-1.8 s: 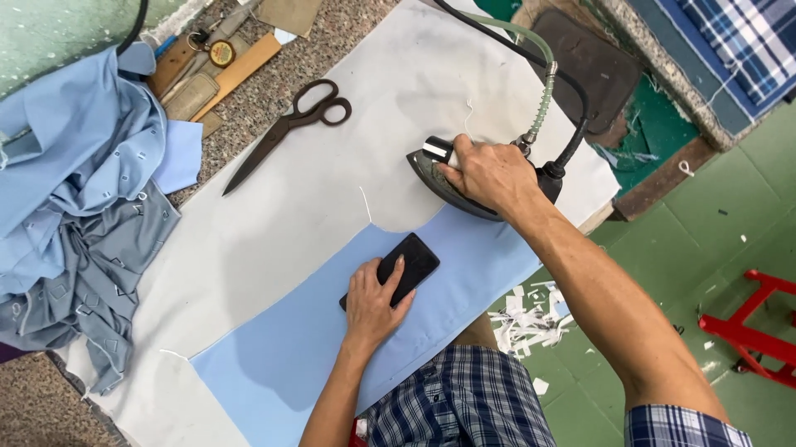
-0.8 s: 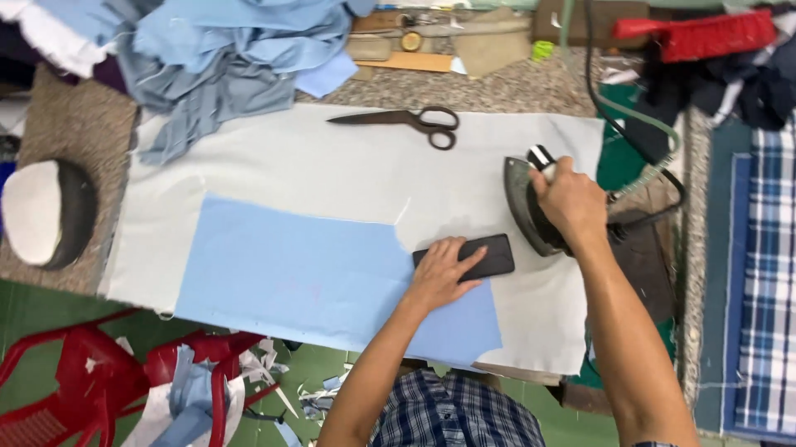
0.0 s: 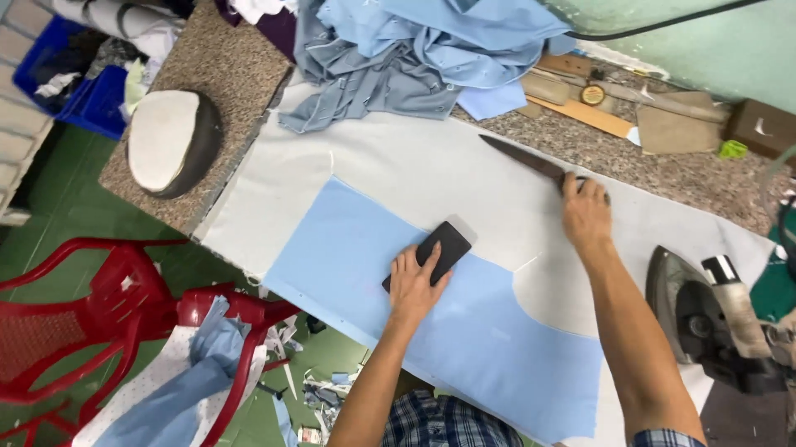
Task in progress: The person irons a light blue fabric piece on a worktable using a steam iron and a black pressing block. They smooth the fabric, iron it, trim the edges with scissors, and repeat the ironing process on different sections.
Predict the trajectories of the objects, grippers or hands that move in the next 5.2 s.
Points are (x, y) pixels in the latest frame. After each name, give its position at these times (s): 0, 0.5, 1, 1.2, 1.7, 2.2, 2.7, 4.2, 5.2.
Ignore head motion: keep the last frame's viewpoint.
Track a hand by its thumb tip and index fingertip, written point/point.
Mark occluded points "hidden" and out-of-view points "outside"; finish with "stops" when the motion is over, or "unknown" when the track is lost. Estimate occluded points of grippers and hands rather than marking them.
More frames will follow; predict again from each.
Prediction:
black pressing block: (428, 258) (432, 255) (442, 297) stops
large dark tailor's scissors: (555, 173) (630, 433) outside (643, 443) (636, 437) outside outside outside outside
left hand: (450, 272)/(439, 246) (457, 271)/(446, 241) (471, 312)/(461, 285) (470, 311)/(460, 288) (469, 310)/(460, 287) outside/(588, 435) (583, 445)/(593, 432) (589, 440)/(593, 439) (587, 440)/(594, 440)
right hand: (574, 200)/(573, 174) outside outside outside outside outside outside outside outside

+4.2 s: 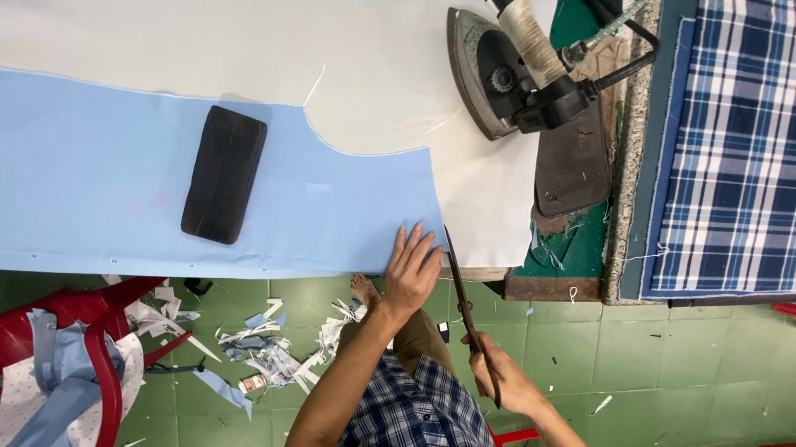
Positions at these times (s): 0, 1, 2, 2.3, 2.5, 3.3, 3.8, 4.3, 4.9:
black pressing block: (224, 174) (224, 174) (224, 174) (224, 174) (224, 174) (224, 174) (113, 122) outside (108, 115)
large dark tailor's scissors: (465, 307) (452, 277) (446, 240) (446, 227) (447, 228) (362, 162) (150, 52) (72, 38) outside
left hand: (439, 251)/(441, 247) (437, 251)/(440, 248) (434, 255)/(439, 250) (436, 258)/(440, 251) (437, 257)/(439, 252) (239, 233)/(236, 223) (101, 135)/(57, 103) outside (91, 136)/(46, 91)
right hand: (472, 353)/(459, 347) (449, 322)/(446, 320) (451, 276)/(435, 282) (444, 267)/(436, 277) (452, 263)/(438, 275) (370, 194)/(392, 217) (147, 77)/(192, 94) (67, 46)/(104, 38) (285, 30)/outside

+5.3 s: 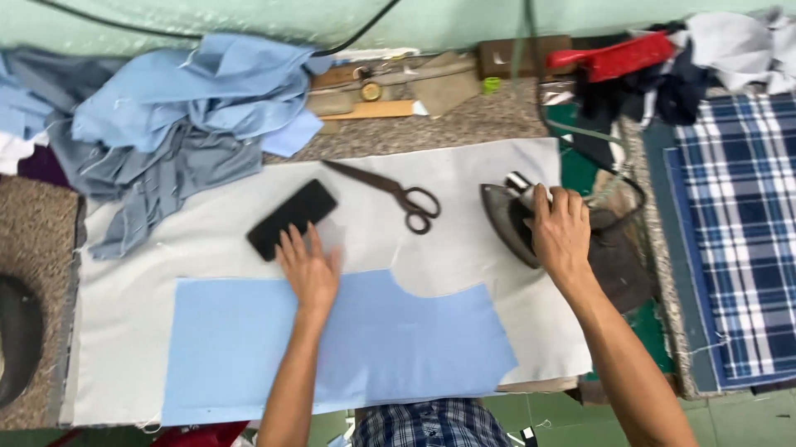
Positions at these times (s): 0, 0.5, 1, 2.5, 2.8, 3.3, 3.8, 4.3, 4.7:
steam iron: (529, 223) (534, 190) (518, 194) (517, 202) stops
light blue fabric piece: (342, 341) (342, 341) (361, 318) (353, 418) (327, 378) (322, 338) (335, 349) (312, 352) (312, 352)
left hand: (335, 251)/(311, 226) (528, 355)/(536, 335) (178, 408)/(163, 407) outside (174, 352)/(172, 349) (291, 380)/(270, 350) (209, 401)/(173, 381) (281, 378)/(260, 346) (264, 355)/(236, 336)
right hand: (532, 212)/(541, 187) (550, 178)/(547, 148) (502, 199)/(505, 163) (490, 411)/(507, 429) (469, 337)/(475, 344) (416, 382)/(431, 343) (423, 408)/(432, 371) (521, 361)/(538, 341) (458, 382)/(464, 349)

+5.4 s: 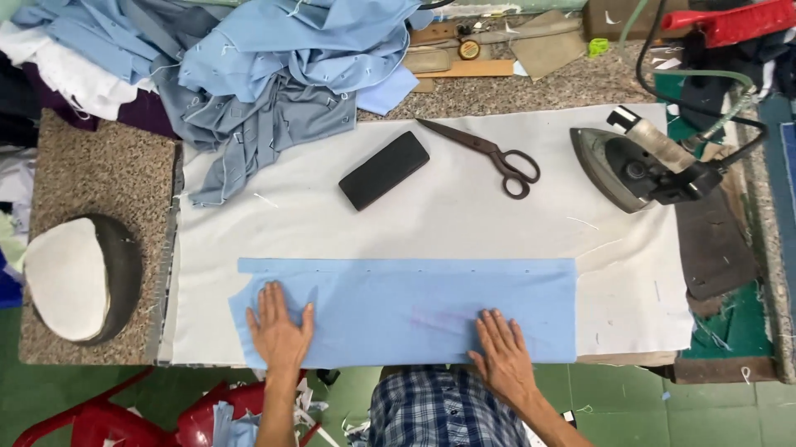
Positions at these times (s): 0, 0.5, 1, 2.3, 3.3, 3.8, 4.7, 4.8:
steam iron: (637, 166) (637, 166) (637, 166) (626, 209) (527, 268) (563, 273) (555, 269) (555, 269)
black pressing block: (383, 170) (383, 170) (391, 168) (395, 270) (362, 269) stops
left hand: (311, 303)/(275, 282) (375, 310)/(359, 275) (407, 189)/(383, 151) (417, 285)/(395, 266) (640, 297)/(591, 276) (626, 339)/(577, 332) (642, 365)/(589, 333) (657, 378)/(618, 348)
right hand: (468, 354)/(478, 318) (514, 306)/(520, 283) (589, 310)/(606, 292) (622, 202)/(616, 169) (506, 286)/(516, 268) (548, 291)/(557, 273) (530, 277)/(548, 257) (530, 261)/(551, 254)

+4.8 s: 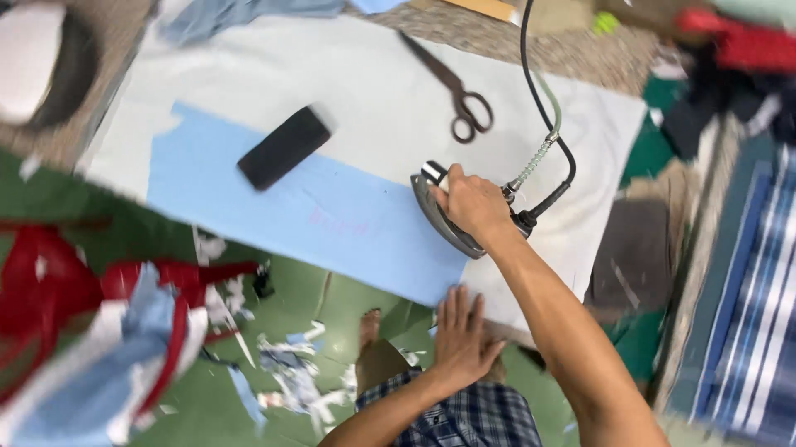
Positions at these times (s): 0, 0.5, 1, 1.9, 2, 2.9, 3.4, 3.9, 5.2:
steam iron: (463, 212) (473, 262) (486, 246) (474, 251) (470, 260) (498, 255) (555, 228) (448, 177) (248, 142)
black pressing block: (285, 148) (285, 148) (285, 148) (286, 146) (290, 146) (419, 215) (477, 245) (464, 243) (464, 243)
left hand: (507, 338)/(480, 294) (435, 436)/(451, 430) (433, 173)/(440, 149) (298, 187)/(285, 134) (293, 168)/(293, 137) (410, 237)/(432, 208) (491, 273)/(485, 233) (301, 180)/(297, 152) (197, 142)/(186, 115)
right hand: (432, 185)/(458, 190) (473, 227)/(486, 245) (486, 211)/(503, 224) (491, 216)/(499, 245) (482, 221)/(492, 252) (505, 219)/(516, 244) (561, 193)/(582, 200) (443, 166)/(463, 140) (215, 146)/(241, 134)

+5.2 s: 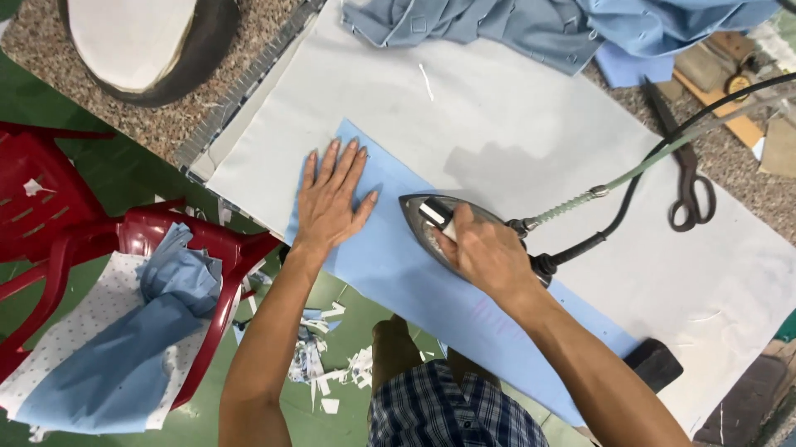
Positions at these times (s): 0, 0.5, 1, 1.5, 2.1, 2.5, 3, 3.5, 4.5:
steam iron: (466, 238) (468, 249) (499, 327) (487, 310) (497, 322) (527, 360) (466, 267) (393, 179) (509, 340)
left hand: (376, 194)/(364, 151) (375, 194)/(367, 152) (379, 194)/(368, 152) (377, 197)/(367, 154) (380, 198)/(369, 154) (380, 196)/(369, 154) (370, 190)/(365, 149) (347, 175)/(328, 132) (384, 203)/(378, 160)
right hand: (435, 239)/(463, 227) (440, 242)/(471, 232) (480, 324)/(506, 319) (465, 397)/(510, 338) (473, 312)/(501, 313) (510, 367)/(533, 359) (446, 260)/(475, 255) (368, 164)/(401, 155) (487, 346)/(505, 334)

